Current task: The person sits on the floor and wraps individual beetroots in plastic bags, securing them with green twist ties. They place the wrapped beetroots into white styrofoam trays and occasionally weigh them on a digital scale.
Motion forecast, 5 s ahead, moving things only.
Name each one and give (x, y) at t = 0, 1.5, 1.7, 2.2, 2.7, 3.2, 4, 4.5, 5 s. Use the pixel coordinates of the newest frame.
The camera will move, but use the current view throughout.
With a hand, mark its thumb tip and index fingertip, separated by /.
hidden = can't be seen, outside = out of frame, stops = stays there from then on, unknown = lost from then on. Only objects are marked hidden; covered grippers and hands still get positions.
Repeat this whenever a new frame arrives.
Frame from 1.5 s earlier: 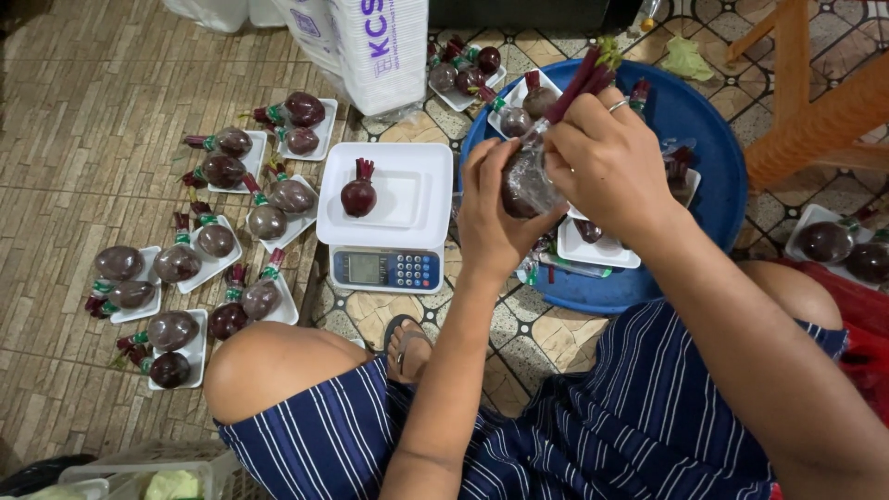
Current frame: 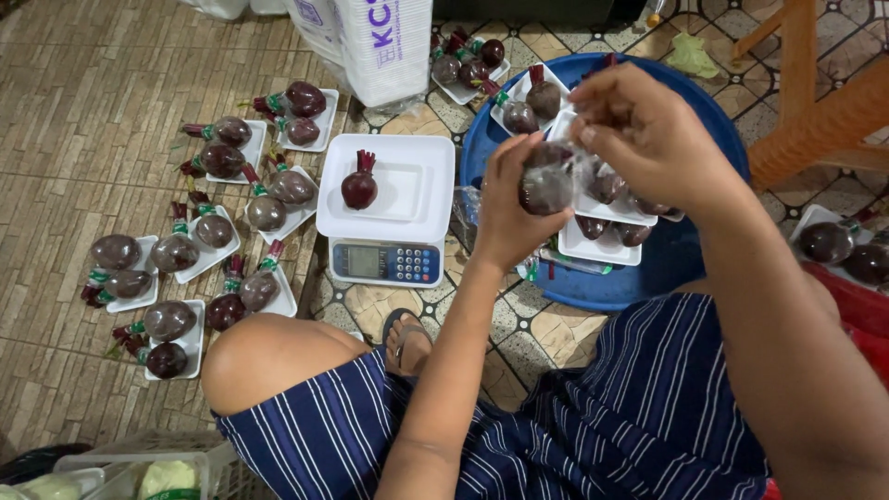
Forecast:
large beetroot with red stalks: (547, 181) (527, 155) (531, 159) (526, 180) (510, 171) (500, 162) (507, 168) (511, 168) (519, 181)
clear plastic wrap: (554, 164) (510, 158) (516, 166) (533, 186) (542, 171) (547, 159) (523, 174) (535, 175) (541, 176)
left hand: (570, 210)/(541, 141) (464, 166)/(477, 157) (464, 172)/(475, 167) (534, 201)/(527, 151) (508, 189)/(498, 141) (499, 171)/(505, 138) (509, 160)/(486, 139) (501, 168)/(509, 135) (492, 175)/(519, 147)
right hand: (588, 133)/(576, 106) (572, 133)/(568, 116) (580, 121)/(582, 101) (564, 132)/(573, 100) (600, 157)/(588, 155) (619, 125)/(610, 124) (530, 165)/(527, 140) (560, 111)/(560, 120) (572, 112)/(577, 115)

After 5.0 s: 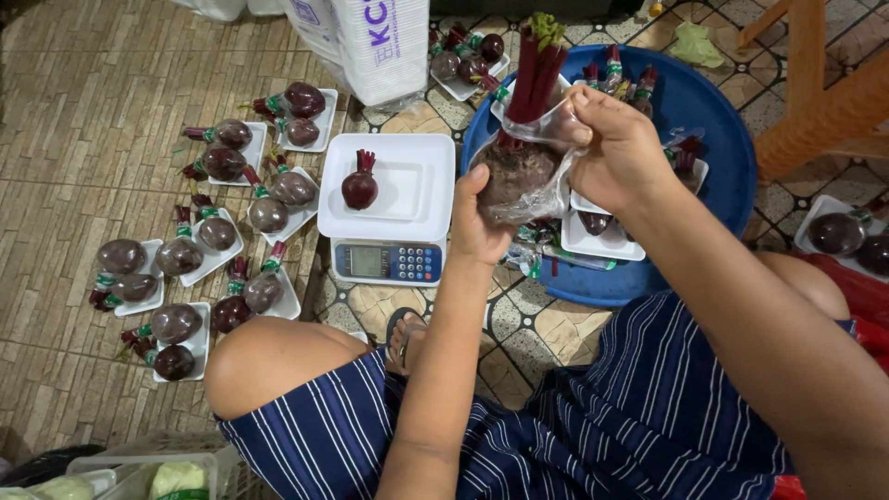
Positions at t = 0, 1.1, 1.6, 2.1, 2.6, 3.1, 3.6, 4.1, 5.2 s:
large beetroot with red stalks: (517, 175) (512, 162) (528, 170) (530, 165) (561, 132) (563, 151) (519, 181) (495, 194) (468, 176)
clear plastic wrap: (539, 169) (526, 125) (508, 146) (473, 172) (487, 199) (503, 213) (503, 239) stops
left hand: (489, 170)/(517, 140) (545, 174)/(516, 147) (502, 163)/(499, 162) (418, 152)/(419, 155) (489, 186)/(492, 190) (516, 209)/(508, 190) (547, 206)/(529, 150) (474, 174)/(495, 157) (433, 151)/(460, 134)
right hand: (570, 103)/(574, 106) (568, 107)/(562, 113) (544, 132)/(539, 131) (579, 135)/(568, 122) (608, 94)/(616, 74) (600, 116)/(604, 98) (531, 136)/(550, 142) (571, 164)/(563, 173) (566, 256)/(565, 257)

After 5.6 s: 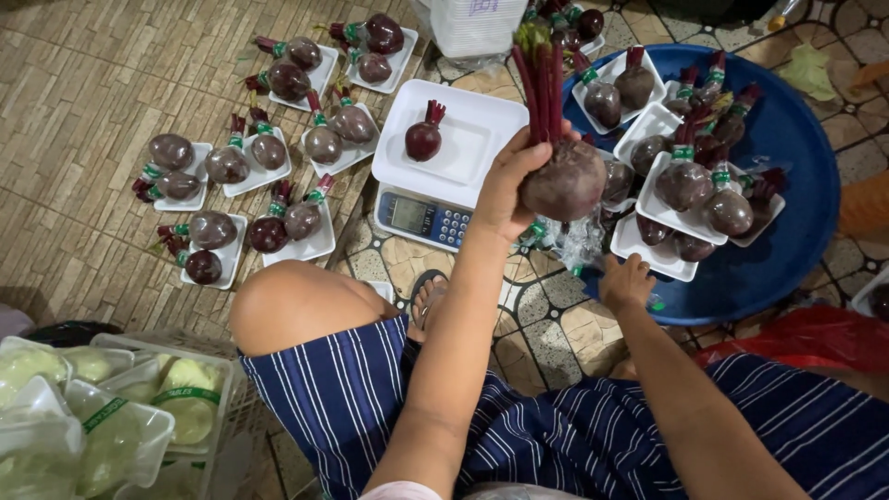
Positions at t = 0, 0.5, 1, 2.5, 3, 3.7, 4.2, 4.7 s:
large beetroot with red stalks: (564, 179) (574, 178) (581, 182) (598, 187) (593, 186) (591, 186) (596, 176) (592, 163)
knife with clear and green handle: (636, 292) (604, 264) (788, 246) (796, 287) (779, 279) (769, 275) outside outside
left hand: (550, 145)/(562, 123) (575, 145)/(580, 129) (587, 146)/(586, 130) (597, 166)/(598, 132) (597, 166)/(600, 129) (595, 169)/(597, 132) (590, 173)/(594, 133) (583, 172)/(587, 129)
right hand: (612, 271)/(611, 269) (614, 273)/(614, 263) (695, 217)/(692, 194) (624, 222)/(632, 142) (621, 209)/(628, 135) (619, 206)/(626, 137) (618, 206)/(634, 135) (609, 204)/(618, 133)

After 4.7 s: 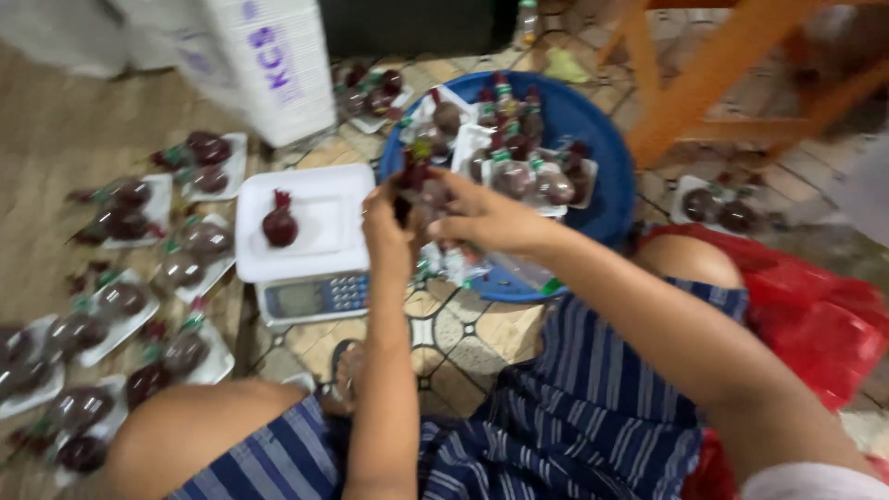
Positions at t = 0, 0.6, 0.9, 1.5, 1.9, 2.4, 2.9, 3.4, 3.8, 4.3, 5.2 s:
large beetroot with red stalks: (422, 199) (420, 213) (416, 216) (409, 217) (405, 219) (404, 219) (422, 218) (431, 224) (434, 229) (436, 235) (371, 221)
knife with clear and green handle: (503, 258) (483, 256) (473, 258) (461, 257) (445, 251) (455, 248) (475, 239) (491, 219) (502, 229) (495, 231) (504, 278)
leafy beetroot stalk tops: hidden hidden hidden hidden hidden (392, 172) (432, 171) (453, 165) (453, 179) (447, 182) (471, 240)
left hand: (419, 208)/(405, 173) (418, 199)/(405, 170) (418, 201)/(401, 173) (408, 202)/(388, 174) (409, 201)/(389, 181) (400, 203)/(383, 178) (419, 207)/(405, 179) (432, 201)/(420, 176) (445, 207)/(432, 168) (450, 216)/(415, 162) (370, 209)/(344, 216)
right hand: (438, 230)/(423, 170) (442, 226)/(422, 171) (436, 229)/(417, 173) (427, 229)/(410, 177) (417, 219)/(406, 180) (417, 214)/(408, 177) (431, 206)/(433, 177) (448, 183)/(449, 169) (461, 193)/(446, 201) (451, 197)/(438, 182) (490, 259)/(494, 241)

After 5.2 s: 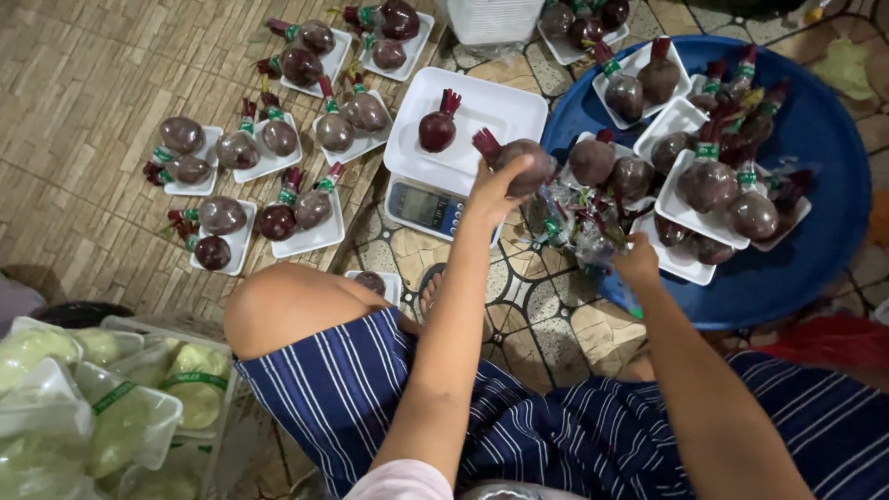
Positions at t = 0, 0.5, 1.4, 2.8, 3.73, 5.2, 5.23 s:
large beetroot with red stalks: (522, 165) (486, 141) (470, 151) (464, 151) (532, 147) hidden hidden
knife with clear and green handle: (625, 285) (623, 250) (637, 281) stops
white styrofoam tray: (458, 140) (458, 140) (458, 140) (450, 155) (519, 141) hidden hidden
small dark red beetroot: (436, 131) (436, 131) (436, 131) (428, 141) (484, 128) hidden hidden
left hand: (531, 153)/(496, 147) (503, 151)/(475, 126) (533, 248)/(522, 227) (413, 128)/(395, 137) (482, 111)/(467, 112) (643, 108)/(627, 76) (641, 111)/(625, 80)
right hand: (615, 257)/(628, 240) (621, 249)/(637, 235) (558, 262)/(577, 238) (477, 160)/(508, 155) (545, 140)/(565, 149) unknown

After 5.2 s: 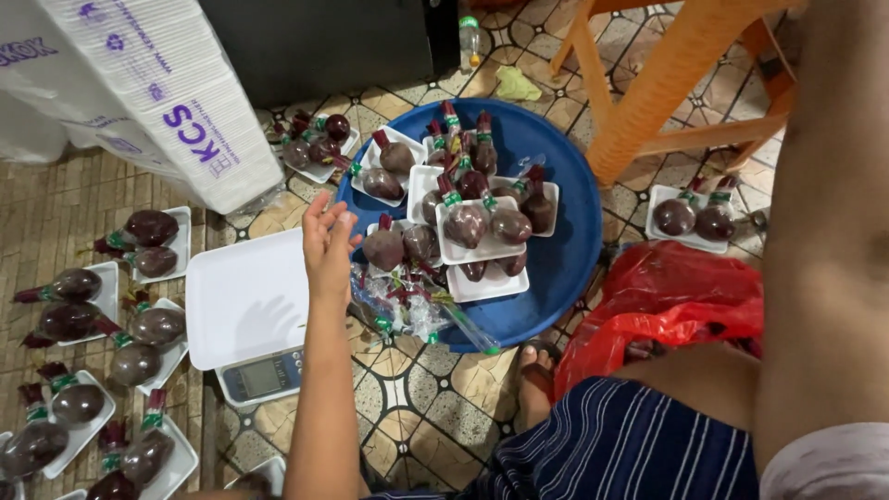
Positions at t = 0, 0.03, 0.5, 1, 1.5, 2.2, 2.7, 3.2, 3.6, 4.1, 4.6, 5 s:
tray of two wrapped beetroots: (482, 229) (482, 229) (482, 229) (482, 229) (484, 201) (494, 208) (497, 210) (421, 204) (324, 258) (293, 287) (282, 293) (268, 299)
left hand: (344, 215)/(322, 197) (345, 218)/(324, 199) (377, 225)/(354, 206) (377, 243)/(372, 237) (395, 270)/(397, 263) (466, 256)/(458, 253) (480, 207)/(455, 207) (405, 194)/(390, 214) (301, 245)/(286, 256) (282, 280)/(258, 282) (294, 276)/(236, 284) (366, 285)/(325, 277)

